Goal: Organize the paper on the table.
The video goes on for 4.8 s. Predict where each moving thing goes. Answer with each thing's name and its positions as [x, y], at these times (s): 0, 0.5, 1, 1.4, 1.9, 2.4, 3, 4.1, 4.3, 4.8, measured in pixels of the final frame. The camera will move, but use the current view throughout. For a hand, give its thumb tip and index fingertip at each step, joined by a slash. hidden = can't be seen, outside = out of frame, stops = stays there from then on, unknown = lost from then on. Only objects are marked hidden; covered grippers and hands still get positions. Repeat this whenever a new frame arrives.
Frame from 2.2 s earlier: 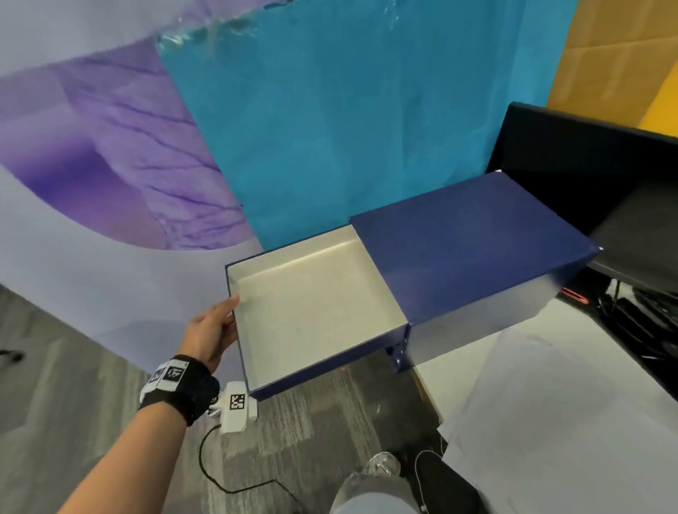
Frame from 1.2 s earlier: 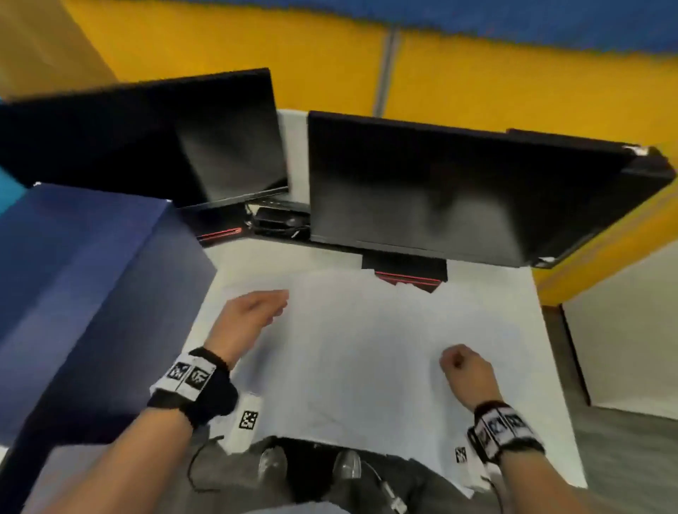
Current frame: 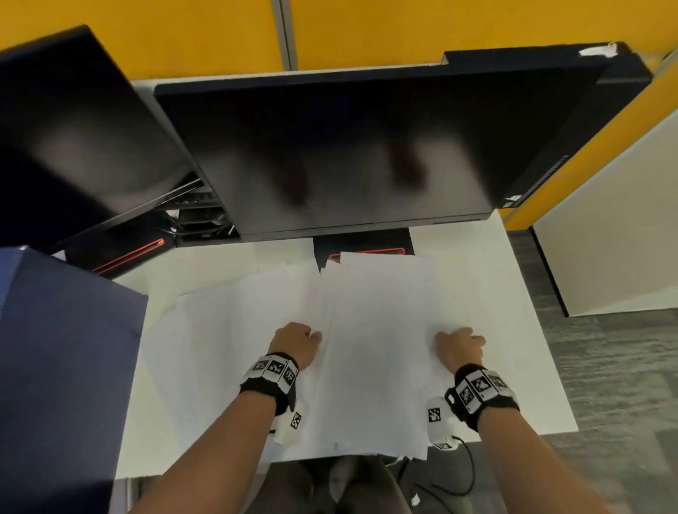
stack of white paper sheets: [339, 355] [335, 374] [321, 368] [326, 370] [321, 368] [302, 374] [303, 379] [303, 370] [296, 371] [297, 368]
left hand: [317, 329]/[308, 349] [314, 395]/[314, 409] [262, 333]/[232, 336] [269, 323]/[270, 326] [287, 385]/[279, 412] [214, 341]/[176, 349] [263, 362]/[245, 360] [251, 319]/[245, 316] [183, 349]/[142, 364] [231, 333]/[217, 328]
right hand: [448, 342]/[463, 338] [423, 395]/[424, 392] [394, 336]/[419, 331] [409, 321]/[434, 322] [407, 385]/[398, 392] [398, 326]/[419, 331] [370, 367]/[394, 350] [375, 304]/[392, 293] [408, 326]/[430, 319] [354, 339]/[375, 325]

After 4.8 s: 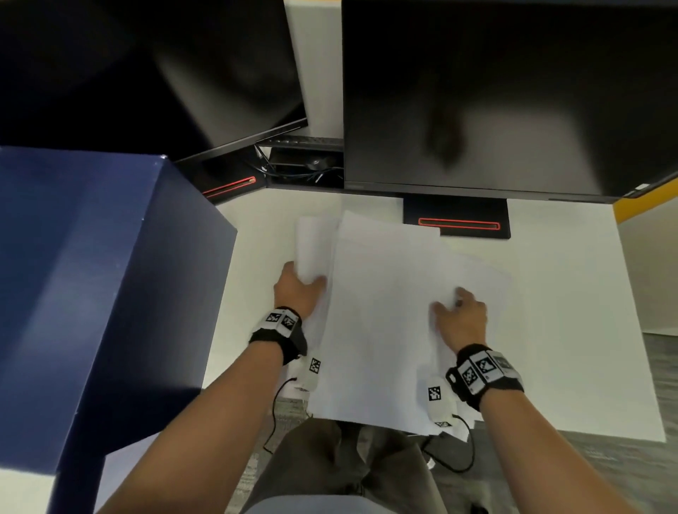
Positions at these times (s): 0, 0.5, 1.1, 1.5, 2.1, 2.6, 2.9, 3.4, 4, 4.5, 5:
stack of white paper sheets: [381, 320] [377, 318] [382, 318] [390, 320] [381, 321] [386, 335] [382, 331] [374, 332] [424, 212] [406, 236] [402, 252]
left hand: [321, 276]/[305, 269] [323, 270]/[316, 275] [320, 250]/[316, 258] [335, 262]/[324, 276] [322, 298]/[319, 316] [325, 263]/[322, 272] [330, 247]/[332, 264] [362, 309]/[346, 303] [355, 240]/[342, 222] [350, 239]/[338, 215] [349, 212]/[328, 188]
right hand: [438, 304]/[459, 295] [445, 282]/[452, 273] [451, 281]/[461, 278] [449, 287]/[457, 284] [444, 325]/[453, 322] [454, 283]/[452, 294] [442, 270]/[443, 268] [395, 319]/[408, 313] [478, 259]/[487, 247] [457, 255]/[477, 236] [462, 238]/[487, 209]

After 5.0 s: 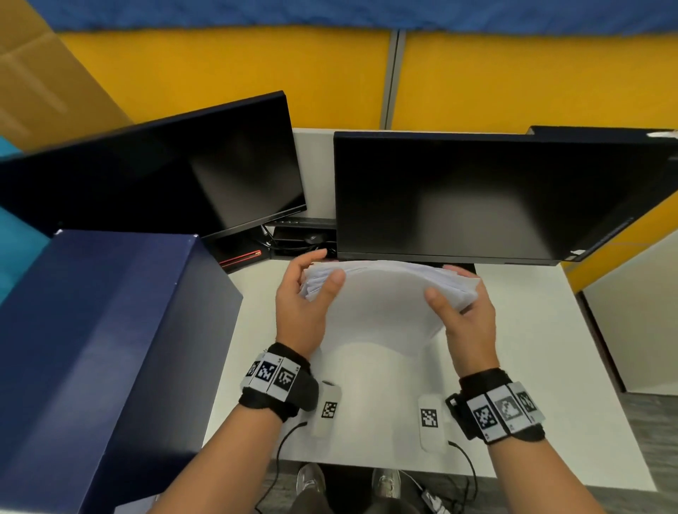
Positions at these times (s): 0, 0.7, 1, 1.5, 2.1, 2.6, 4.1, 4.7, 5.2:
stack of white paper sheets: [383, 302] [382, 297] [396, 280] [397, 303] [393, 300] [393, 305] [396, 294] [399, 325] [399, 315]
left hand: [342, 272]/[326, 256] [354, 322]/[339, 286] [350, 296]/[340, 277] [355, 310]/[343, 281] [361, 281]/[337, 257] [348, 252]/[340, 245] [335, 309]/[325, 298] [343, 323]/[332, 310] [329, 287]/[327, 297]
right hand: [427, 289]/[445, 268] [411, 312]/[421, 289] [431, 297]/[445, 282] [424, 321]/[439, 294] [433, 293]/[449, 276] [455, 257]/[458, 255] [455, 316]/[469, 308] [451, 336]/[461, 330] [478, 310]/[476, 310]

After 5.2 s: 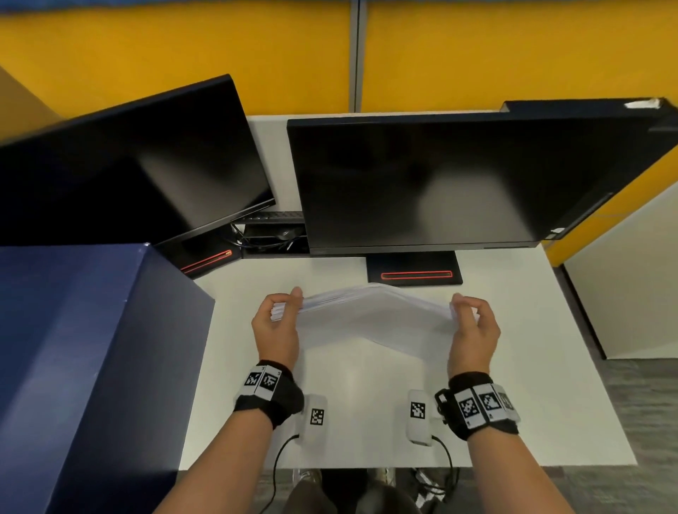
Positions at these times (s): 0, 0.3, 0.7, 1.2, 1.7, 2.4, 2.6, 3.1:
stack of white paper sheets: [374, 315] [372, 307] [376, 311] [376, 304] [368, 319] [368, 320] [364, 327] [353, 323]
left hand: [298, 290]/[297, 301] [297, 285]/[296, 296] [314, 318]/[300, 290] [310, 317]/[298, 292] [304, 330]/[302, 310] [289, 302]/[292, 302] [296, 312]/[291, 300] [383, 281]/[365, 270]
right hand: [456, 304]/[454, 304] [431, 314]/[441, 299] [444, 317]/[468, 286] [429, 322]/[442, 301] [421, 329]/[429, 314] [445, 309]/[438, 316] [451, 312]/[440, 317] [374, 308]/[379, 288]

